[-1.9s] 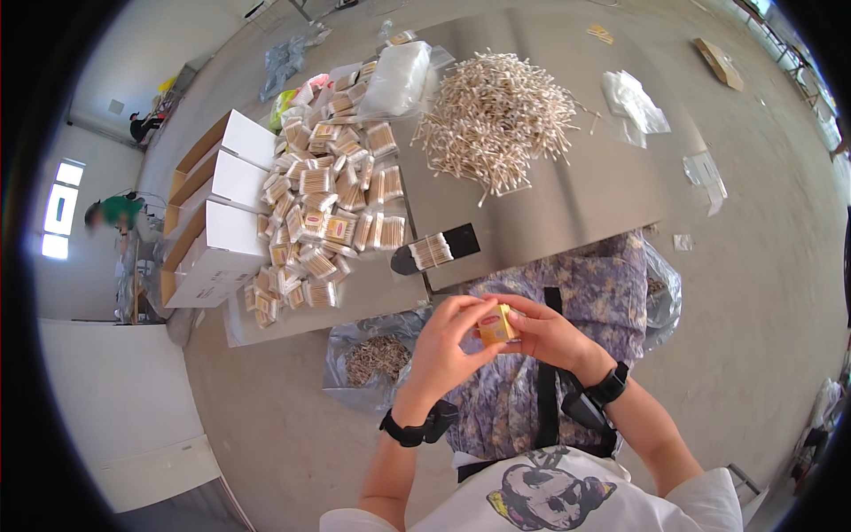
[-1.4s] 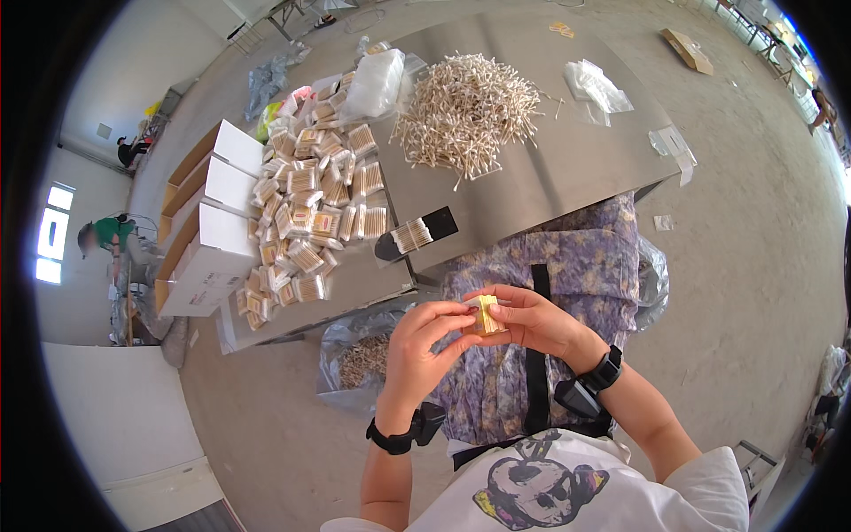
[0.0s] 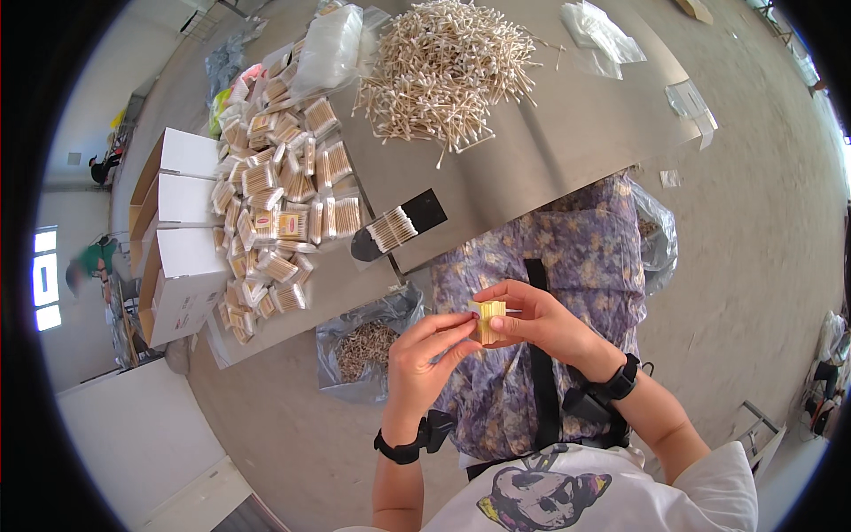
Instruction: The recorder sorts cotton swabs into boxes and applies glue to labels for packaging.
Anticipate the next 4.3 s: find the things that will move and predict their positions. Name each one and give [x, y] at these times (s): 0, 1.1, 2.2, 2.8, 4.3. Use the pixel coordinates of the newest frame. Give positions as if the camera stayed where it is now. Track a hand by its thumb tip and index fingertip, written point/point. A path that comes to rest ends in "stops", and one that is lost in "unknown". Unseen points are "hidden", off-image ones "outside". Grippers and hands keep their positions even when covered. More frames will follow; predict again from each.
stack of yellow labels: [485, 322] [493, 325] [473, 329] [473, 325] [479, 343]
left hand: [480, 350]/[473, 321] [479, 337]/[470, 315] [454, 340]/[447, 338] [466, 344]/[454, 337] [483, 372]/[473, 332]
right hand: [493, 317]/[477, 302] [495, 345]/[478, 311] [478, 345]/[482, 308] [480, 344]/[473, 287] [496, 363]/[478, 319]

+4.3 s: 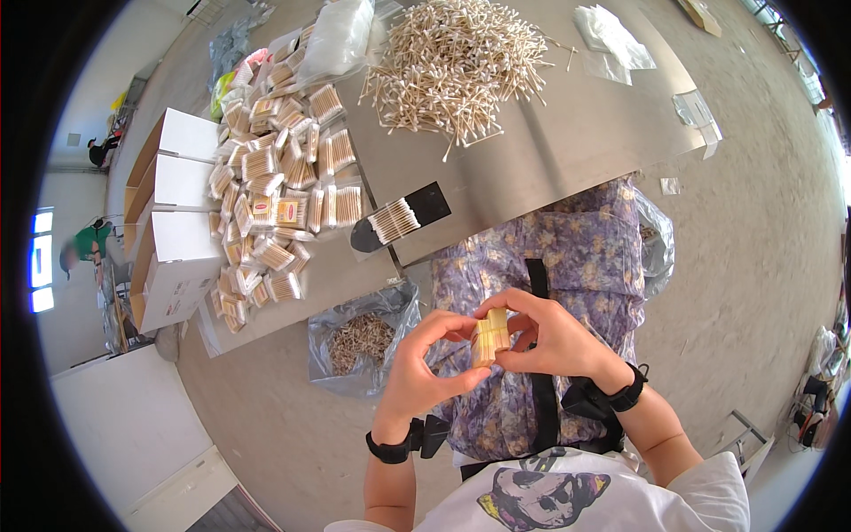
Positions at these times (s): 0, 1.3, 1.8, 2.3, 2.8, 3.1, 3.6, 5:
stack of yellow labels: [484, 339] [457, 331] [387, 350] [426, 333] [364, 273] [324, 261] [317, 255] [317, 255]
stack of yellow labels: [499, 332] [481, 317] [500, 321] [435, 304] [448, 281] [483, 275] [448, 283] [341, 267]
left hand: [484, 370]/[476, 329] [444, 334]/[438, 323] [370, 350]/[393, 345] [411, 331]/[428, 315] [377, 288]/[376, 278] [331, 266]/[324, 263] [370, 285]/[384, 283] [379, 265]/[372, 255]
right hand: [498, 361]/[482, 315] [479, 332]/[485, 311] [501, 332]/[496, 306] [456, 331]/[432, 315] [441, 286]/[440, 276] [484, 278]/[485, 273] [444, 292]/[442, 276] [596, 226]/[596, 197]

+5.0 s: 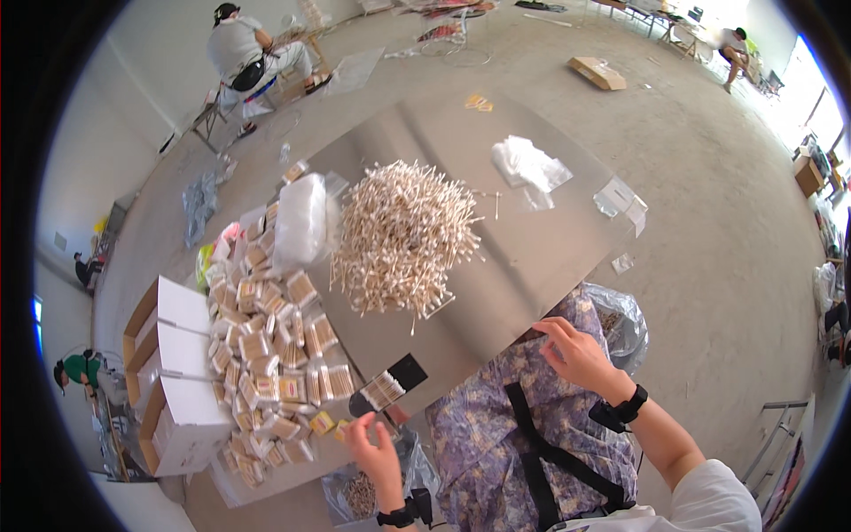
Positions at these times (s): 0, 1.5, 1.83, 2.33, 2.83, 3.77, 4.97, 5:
small bunch of loose yellow labels: [479, 102] [476, 103] [467, 160] [512, 236] [470, 307] [484, 307] [478, 356] [480, 358]
small clear zip bag: [536, 197] [536, 197] [536, 197] [547, 217] [539, 248] stops
wooden cotton swab: hidden hidden hidden hidden [473, 324] [443, 331] [429, 328] [429, 328]
left hand: [376, 426]/[368, 419] [472, 418]/[467, 408] [463, 388]/[457, 386] [468, 390]/[456, 384] [480, 351]/[474, 327] [445, 338]/[446, 331] [461, 378]/[467, 356] [465, 380]/[474, 358]
right hand: [547, 351]/[540, 330] [471, 120]/[473, 109] [468, 176]/[463, 166] [517, 261]/[510, 235] [493, 322]/[478, 292] [507, 332]/[486, 312] [501, 365]/[493, 375] [501, 360]/[492, 371]

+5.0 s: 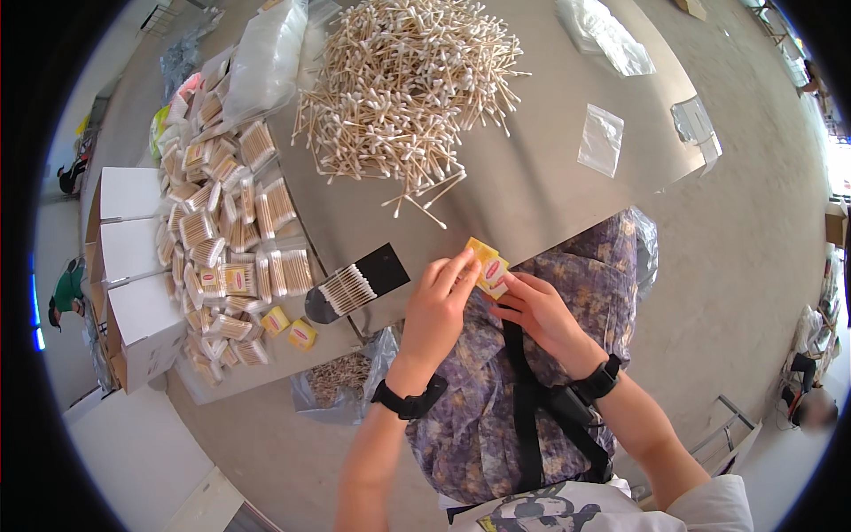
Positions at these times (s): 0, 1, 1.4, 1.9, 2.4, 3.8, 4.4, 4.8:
small bunch of loose yellow labels: [487, 266] [393, 344] [372, 321] [409, 301] [383, 319] [567, 201] [636, 150] [636, 150]
single yellow label with red logo: hidden hidden hidden hidden [374, 324] [437, 296] [438, 314] [400, 319]
left hand: [460, 290]/[478, 264] [387, 346]/[382, 325] [370, 335]/[345, 302] [410, 314]/[405, 291] [385, 324]/[381, 312] [435, 303]/[433, 305] [430, 314]/[429, 305] [399, 323]/[397, 315]
right hand: [512, 272]/[496, 282] [396, 359]/[398, 345] [385, 331]/[386, 321] [420, 305]/[418, 300] [393, 298]/[397, 298] [578, 202]/[579, 188] [518, 258]/[514, 227] [415, 322]/[417, 301]

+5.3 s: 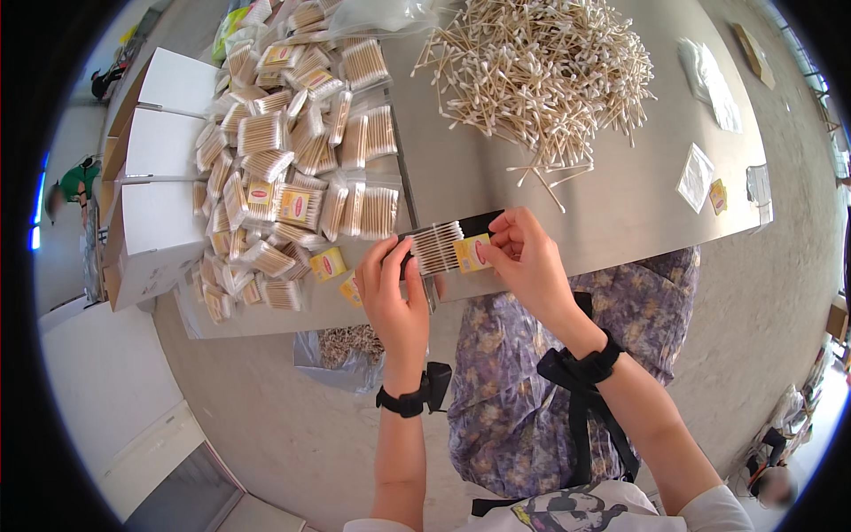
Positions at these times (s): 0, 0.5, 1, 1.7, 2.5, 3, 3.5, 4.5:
stack of yellow labels: [351, 290] [351, 290] [351, 290] [351, 290] [351, 290] [360, 287] [362, 292] [368, 283]
single yellow label with red logo: [473, 253] [460, 243] [451, 242] [442, 249] stops
left hand: [419, 261]/[407, 242] [445, 279]/[433, 241] [447, 277]/[433, 226] unknown
right hand: [481, 244]/[492, 237] [472, 238]/[486, 226] [464, 234]/[477, 225] [455, 240]/[466, 232] [488, 250]/[488, 232] [558, 293]/[558, 274] [535, 305]/[533, 288] [541, 306]/[541, 289]

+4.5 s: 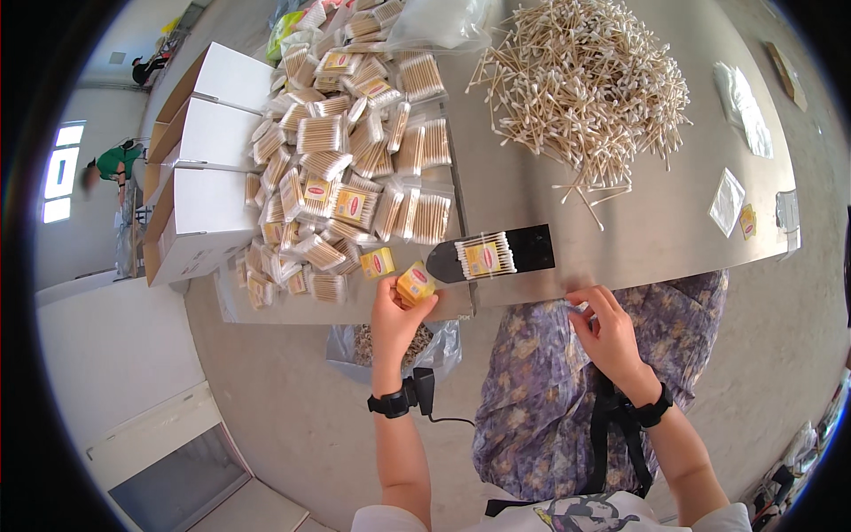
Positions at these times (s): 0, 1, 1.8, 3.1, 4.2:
stack of yellow labels: [415, 283] [415, 266] [505, 314] [615, 270] [618, 266]
left hand: [425, 293]/[404, 281] [421, 263]/[407, 276] [505, 319]/[491, 308] [594, 256]/[599, 251] [609, 272]/[614, 247]
right hand: [576, 317]/[577, 301] [576, 316]/[577, 300] [513, 326]/[508, 307] [616, 280]/[620, 266] [616, 275]/[626, 255]

